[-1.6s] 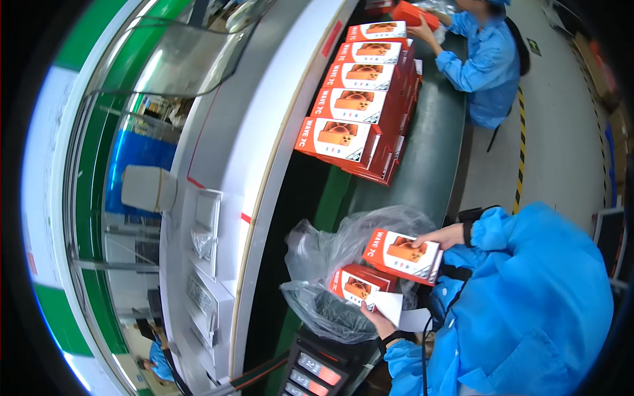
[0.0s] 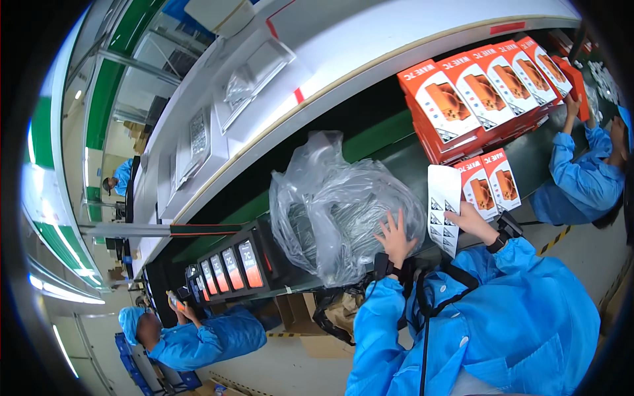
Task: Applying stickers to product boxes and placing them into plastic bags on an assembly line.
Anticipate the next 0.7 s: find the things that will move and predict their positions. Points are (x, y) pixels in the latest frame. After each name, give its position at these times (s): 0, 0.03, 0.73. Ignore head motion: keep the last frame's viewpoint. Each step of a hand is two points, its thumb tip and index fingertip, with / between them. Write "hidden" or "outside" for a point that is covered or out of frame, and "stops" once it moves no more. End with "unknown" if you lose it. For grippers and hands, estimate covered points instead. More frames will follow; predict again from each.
white sticker sheet: (444, 209) (439, 210) (405, 183)
large clear plastic bag: (342, 213) (336, 216) (350, 223)
left hand: (407, 232)/(400, 216) (403, 241)/(400, 224) (389, 271)/(392, 268)
right hand: (446, 217)/(443, 210) (443, 215)/(440, 207) (388, 209)/(400, 180)

